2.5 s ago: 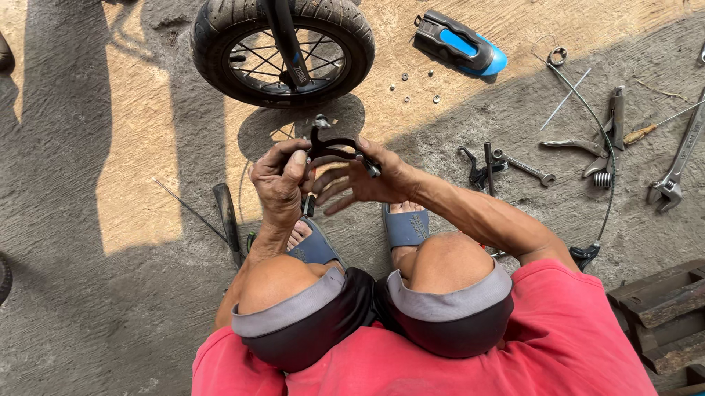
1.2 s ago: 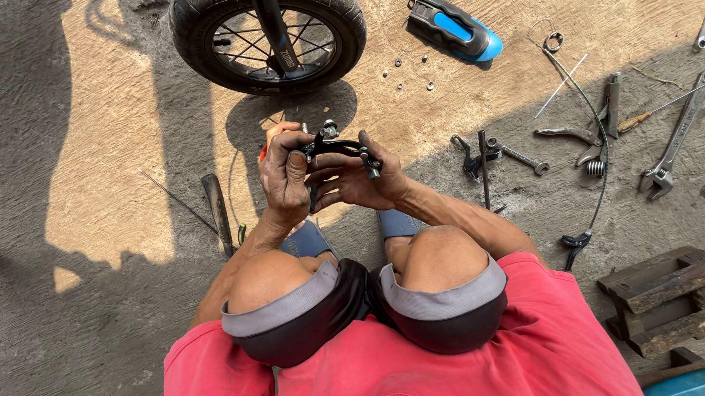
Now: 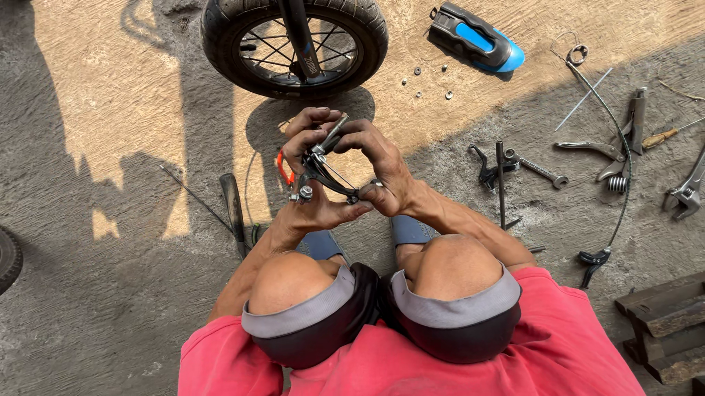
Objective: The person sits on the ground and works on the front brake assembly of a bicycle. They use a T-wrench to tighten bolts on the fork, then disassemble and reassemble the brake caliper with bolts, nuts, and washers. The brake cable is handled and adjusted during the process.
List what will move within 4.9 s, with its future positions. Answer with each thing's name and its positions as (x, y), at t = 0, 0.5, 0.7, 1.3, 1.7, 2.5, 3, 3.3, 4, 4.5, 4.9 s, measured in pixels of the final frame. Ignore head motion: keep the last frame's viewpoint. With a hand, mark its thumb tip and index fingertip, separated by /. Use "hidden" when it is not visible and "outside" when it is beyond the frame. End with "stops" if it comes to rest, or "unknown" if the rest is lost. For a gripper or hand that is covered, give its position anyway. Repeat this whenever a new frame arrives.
black Y-shaped brake caliper arm with cable bolt: (323, 179) (361, 131) (348, 132) (344, 131) (339, 150) (351, 148) (360, 153) (350, 169) (353, 189) (348, 208) (370, 136)
black C-shaped brake caliper arm: (321, 169) (325, 134) (320, 143) (313, 142) (309, 159) (317, 155) (326, 162) (321, 169) (335, 186) (340, 195) (335, 143)
silver pivot bolt with wire spring: (329, 136) (330, 118) (314, 145) (312, 140) (306, 152) (314, 151) (317, 142) (314, 145) (330, 143) (340, 158) (338, 129)
left hand: (376, 204)/(317, 128) (346, 143)/(336, 121) (343, 145)/(332, 131) (335, 146)/(319, 130) (332, 159)/(311, 145) (341, 156)/(322, 142) (326, 161)/(330, 148) (312, 166)/(323, 152) (318, 178)/(335, 166) (320, 194)/(342, 186) (333, 143)/(346, 127)
right hand: (366, 194)/(341, 144) (393, 119)/(336, 129) (383, 121)/(345, 134) (376, 127)/(330, 132) (379, 148)/(327, 159) (385, 145)/(323, 154) (395, 149)/(332, 161) (390, 180)/(319, 171) (391, 224)/(332, 173) (383, 239)/(342, 175) (412, 162)/(333, 163)

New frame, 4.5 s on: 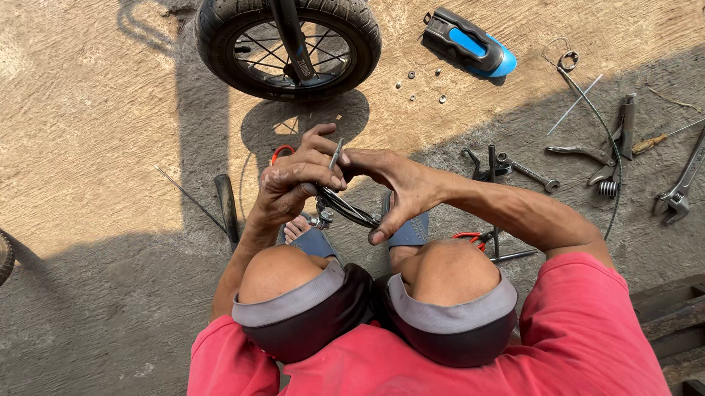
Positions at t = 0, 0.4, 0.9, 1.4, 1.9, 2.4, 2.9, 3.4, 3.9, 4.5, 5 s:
black Y-shaped brake caliper arm with cable bolt: (342, 209) (362, 145) (346, 143) (348, 149) (380, 149) (394, 166) stops
black C-shaped brake caliper arm: (335, 197) (328, 151) (331, 154) (335, 157) (328, 148) (325, 150) (336, 163) (344, 183) (335, 160) stops
silver pivot bolt with wire spring: (335, 160) (334, 131) (331, 144) (333, 149) (332, 140) (343, 143) (348, 150) (330, 130) (358, 156) stops
left hand: (315, 195)/(336, 188) (328, 145)/(342, 129) (322, 137)/(335, 133) (330, 142)/(341, 141) (323, 138)/(334, 136) (329, 134)/(346, 138) (344, 144)/(350, 147) (332, 135)/(337, 135) (350, 153)/(359, 158) (348, 149)/(360, 156) (351, 162)/(359, 156)
right hand: (377, 241)/(337, 177) (406, 165)/(328, 164) (375, 132)/(354, 127) (371, 141)/(369, 138) (390, 144)/(391, 145) (367, 141)/(365, 144) (373, 146)/(368, 148) (366, 165)/(365, 166) (371, 143)/(365, 135) (368, 153)/(366, 147) (366, 151)/(363, 142)

